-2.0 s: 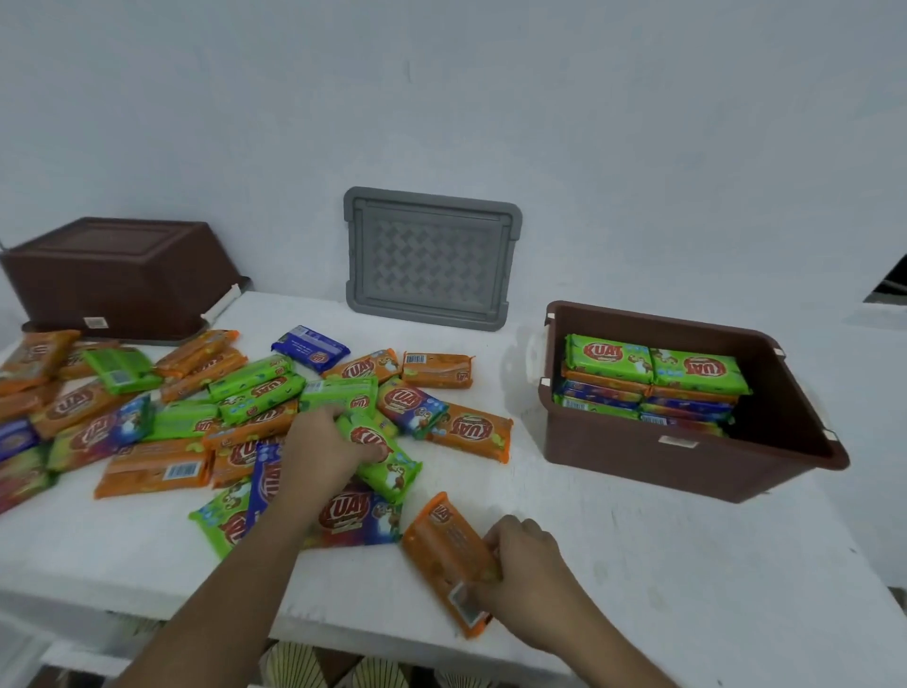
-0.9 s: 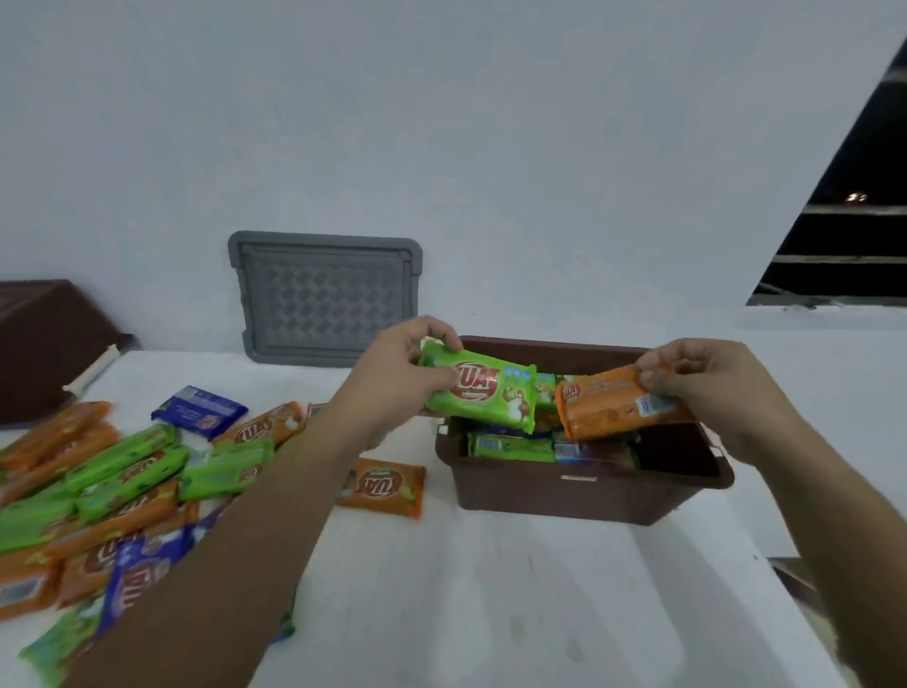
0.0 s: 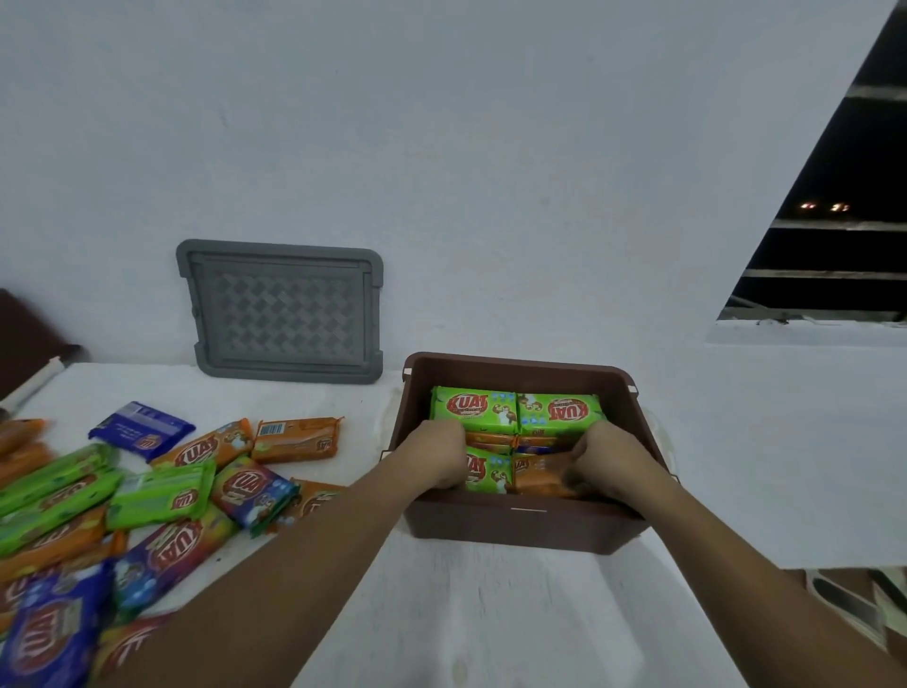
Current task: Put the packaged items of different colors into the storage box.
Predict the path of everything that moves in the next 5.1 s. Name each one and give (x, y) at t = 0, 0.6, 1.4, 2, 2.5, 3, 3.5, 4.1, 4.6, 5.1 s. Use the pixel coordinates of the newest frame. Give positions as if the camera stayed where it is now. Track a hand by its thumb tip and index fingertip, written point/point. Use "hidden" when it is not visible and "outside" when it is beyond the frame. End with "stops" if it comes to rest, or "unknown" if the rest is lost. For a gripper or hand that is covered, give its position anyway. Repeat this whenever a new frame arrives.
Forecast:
green packet: (479, 471) (481, 473) (459, 471) (459, 471) (459, 471) (459, 471) (459, 471) hidden hidden hidden
blue packet: (54, 627) (54, 627) (54, 627) (62, 667) (63, 666) (187, 474) (440, 425) (480, 464) (486, 465) (487, 467)
rainbow packet: (252, 492) (252, 492) (252, 492) (238, 495) (219, 497) (317, 405) (568, 428) (558, 465) (554, 469) (554, 470)
left hand: (453, 467)/(457, 464) (459, 463)/(453, 463) (193, 532)/(185, 510) (100, 608)/(96, 561) (78, 609)/(62, 597) (155, 426)/(154, 437) (439, 408)/(429, 390) (474, 454)/(476, 439) (475, 477)/(468, 428) (488, 472)/(462, 447)
right hand: (574, 476)/(574, 476) (549, 464)/(566, 483) (310, 518)/(303, 511) (243, 512)/(289, 470) (243, 486)/(247, 465) (357, 368)/(336, 368) (586, 411)/(579, 415) (583, 452)/(574, 453) (562, 474)/(570, 464) (552, 459)/(559, 465)

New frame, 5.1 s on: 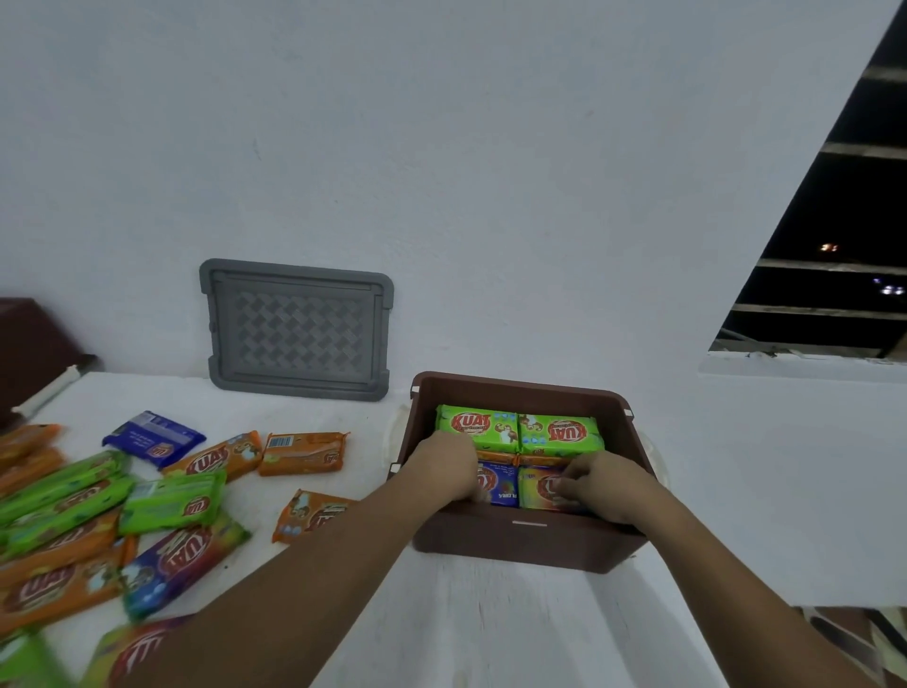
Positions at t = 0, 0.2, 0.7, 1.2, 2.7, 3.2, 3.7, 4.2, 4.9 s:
blue packet: (489, 484) (484, 484) (469, 487) (469, 487) (469, 487) hidden hidden hidden hidden
rainbow packet: (181, 560) (181, 560) (189, 557) (196, 553) (480, 464) (485, 478) (485, 478) (481, 478) (468, 486)
orange packet: (317, 518) (317, 518) (317, 518) (304, 535) (558, 469) (558, 484) (557, 482) (546, 482) (558, 490)
green packet: (28, 665) (28, 665) (28, 665) (28, 665) (28, 665) (28, 665) (28, 665) (28, 665) outside
left hand: (489, 488)/(465, 464) (482, 454)/(468, 447) (235, 519)/(221, 514) (218, 570)/(199, 524) (474, 491)/(490, 447) (482, 493)/(495, 453) (486, 493)/(509, 451) (484, 459)/(497, 431) outside/(49, 665)
right hand: (551, 476)/(558, 483) (542, 450)/(550, 455) (318, 520)/(302, 498) (295, 566)/(320, 512) (575, 504)/(541, 453) (573, 503)/(535, 463) (561, 497)/(532, 458) (538, 451)/(534, 455) (182, 615)/(170, 589)

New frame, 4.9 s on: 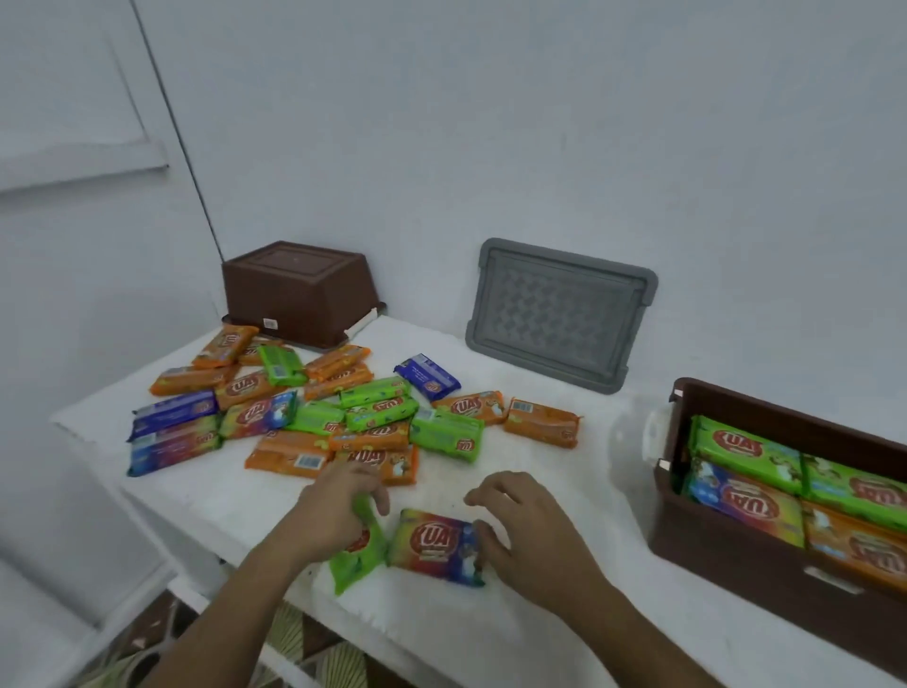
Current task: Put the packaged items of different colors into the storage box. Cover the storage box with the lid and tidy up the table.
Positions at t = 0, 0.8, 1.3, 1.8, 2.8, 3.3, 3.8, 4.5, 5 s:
green packet: (357, 543) (387, 523) (545, 445) (761, 458) (759, 501) (762, 498) (749, 488) stops
rainbow packet: (437, 546) (507, 512) (681, 424) outside (860, 540) (875, 539) stops
gray plastic lid: (560, 315) (560, 315) (560, 315) (560, 315) (560, 315) (560, 315) (560, 315) (550, 312) (545, 290)
left hand: (346, 523)/(386, 515) (404, 557)/(404, 528) (555, 471)/(562, 447) (783, 490)/(780, 460) (790, 532)/(791, 493) (787, 497)/(781, 474) (649, 390)/(648, 396) (474, 297)/(470, 288) (468, 265)/(465, 261)
right hand: (477, 518)/(465, 495) (513, 500)/(501, 499) (701, 400)/(664, 397) (892, 515)/(898, 474) (860, 569)/(829, 494) (839, 528)/(831, 497) (738, 405)/(745, 401) (623, 328)/(634, 322) (634, 313)/(640, 304)

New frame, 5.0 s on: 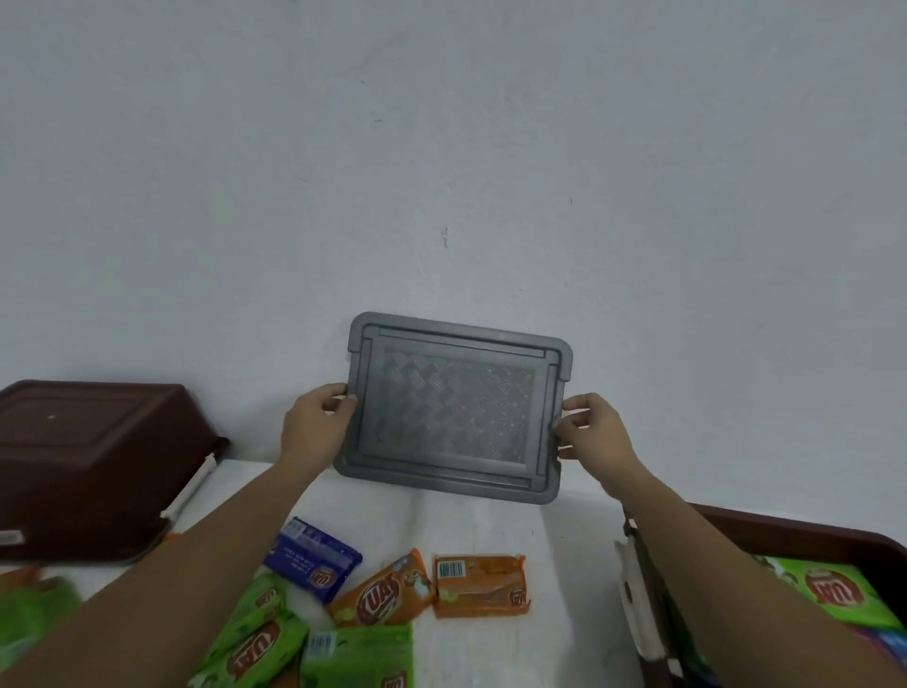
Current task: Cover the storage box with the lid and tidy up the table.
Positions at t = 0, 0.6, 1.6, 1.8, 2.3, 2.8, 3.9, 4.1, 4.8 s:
gray plastic lid: (453, 407) (678, 477) (854, 642) (860, 646) (875, 655) (868, 686) outside outside outside
brown storage box: (779, 610) (779, 610) (779, 610) (779, 610) (779, 610) outside outside outside outside
left hand: (349, 392)/(343, 382) (553, 457)/(533, 442) (757, 645)/(672, 605) (748, 640)/(673, 614) (750, 624)/(671, 565) (729, 666)/(634, 586) outside/(579, 616) outside/(592, 674) outside
right hand: (560, 423)/(563, 411) (800, 489)/(818, 471) outside outside outside outside outside/(896, 666) outside/(826, 672) outside

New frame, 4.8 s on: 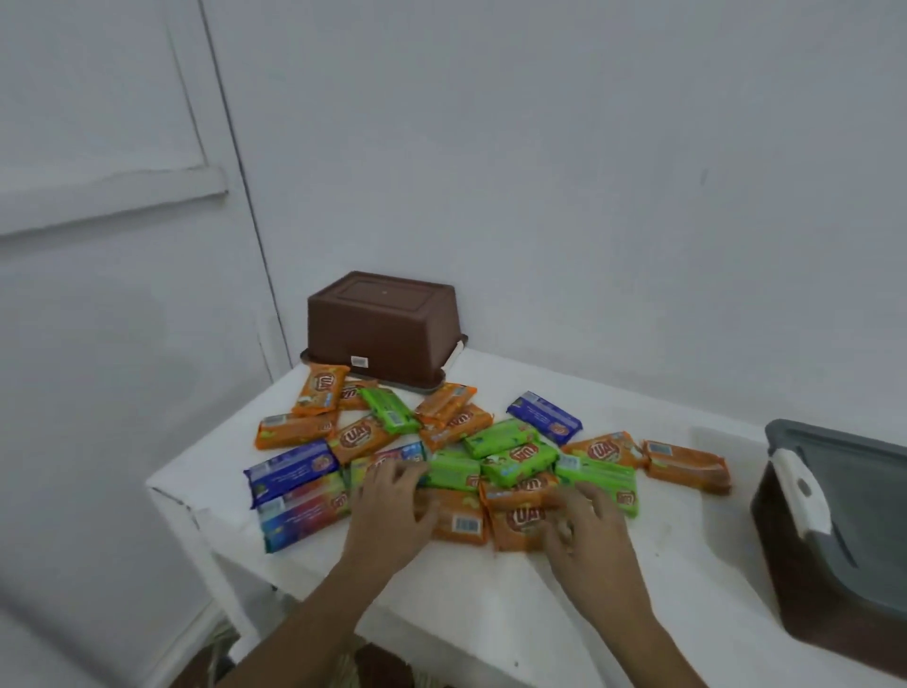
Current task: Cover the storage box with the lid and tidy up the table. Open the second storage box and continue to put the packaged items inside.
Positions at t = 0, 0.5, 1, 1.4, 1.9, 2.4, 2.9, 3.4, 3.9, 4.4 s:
brown storage box: (384, 329) (384, 329) (384, 329) (380, 326) (373, 276) (384, 263) (373, 304) (362, 346) (366, 326) (366, 326)
left hand: (439, 497)/(427, 463) (383, 428)/(376, 413) (328, 350)/(313, 346) (328, 330)/(316, 307) (310, 280)/(315, 261) (315, 299)/(315, 265) (319, 290)/(319, 270) (324, 284)/(324, 291) (309, 282)/(314, 281) (311, 279)/(317, 280)
right hand: (545, 528)/(548, 506) (446, 428)/(459, 425) (419, 367)/(440, 359) (403, 360)/(433, 320) (412, 286)/(423, 274) (442, 266)/(447, 300) (423, 302)/(436, 288) (431, 296)/(436, 313) (453, 310)/(445, 320) (447, 304)/(455, 307)

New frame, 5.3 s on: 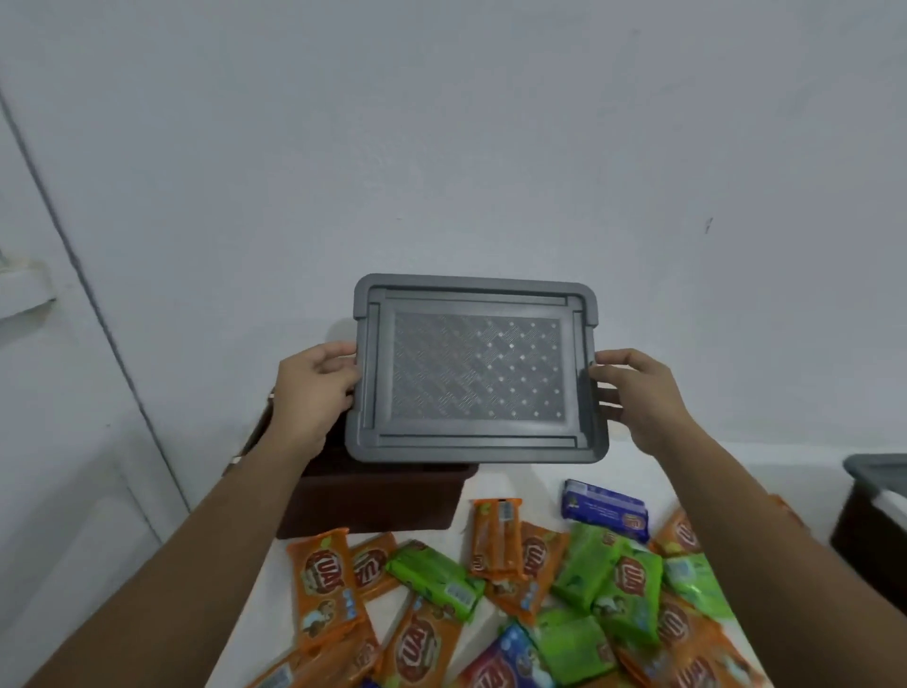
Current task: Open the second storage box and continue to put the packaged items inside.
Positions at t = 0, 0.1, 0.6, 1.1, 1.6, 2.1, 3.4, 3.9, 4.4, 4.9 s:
gray plastic lid: (476, 369) (523, 364) (618, 391) (596, 395) stops
orange packet: (496, 538) (496, 538) (496, 538) (496, 538) (503, 540) (510, 543) (340, 425) (350, 444) (355, 454) (346, 455)
orange packet: (529, 567) (529, 567) (529, 567) (529, 567) (529, 567) (533, 572) (419, 413) (402, 440) (397, 446) (399, 447)
left hand: (357, 369)/(360, 349) (409, 361)/(413, 340) (538, 401)/(536, 377) (531, 421)/(507, 379) (533, 481)/(530, 452) (515, 522)/(501, 494) (336, 409)/(334, 404) (341, 437)/(337, 425) (351, 460)/(340, 438) (350, 450)/(338, 432)
right hand: (590, 371)/(591, 363) (635, 372)/(638, 363) (717, 402)/(714, 391) (682, 403)/(681, 394) (648, 414)/(652, 405) (547, 535)/(563, 549) (432, 393)/(428, 392) (413, 420)/(415, 419) (406, 445)/(416, 428) (398, 430)/(405, 427)

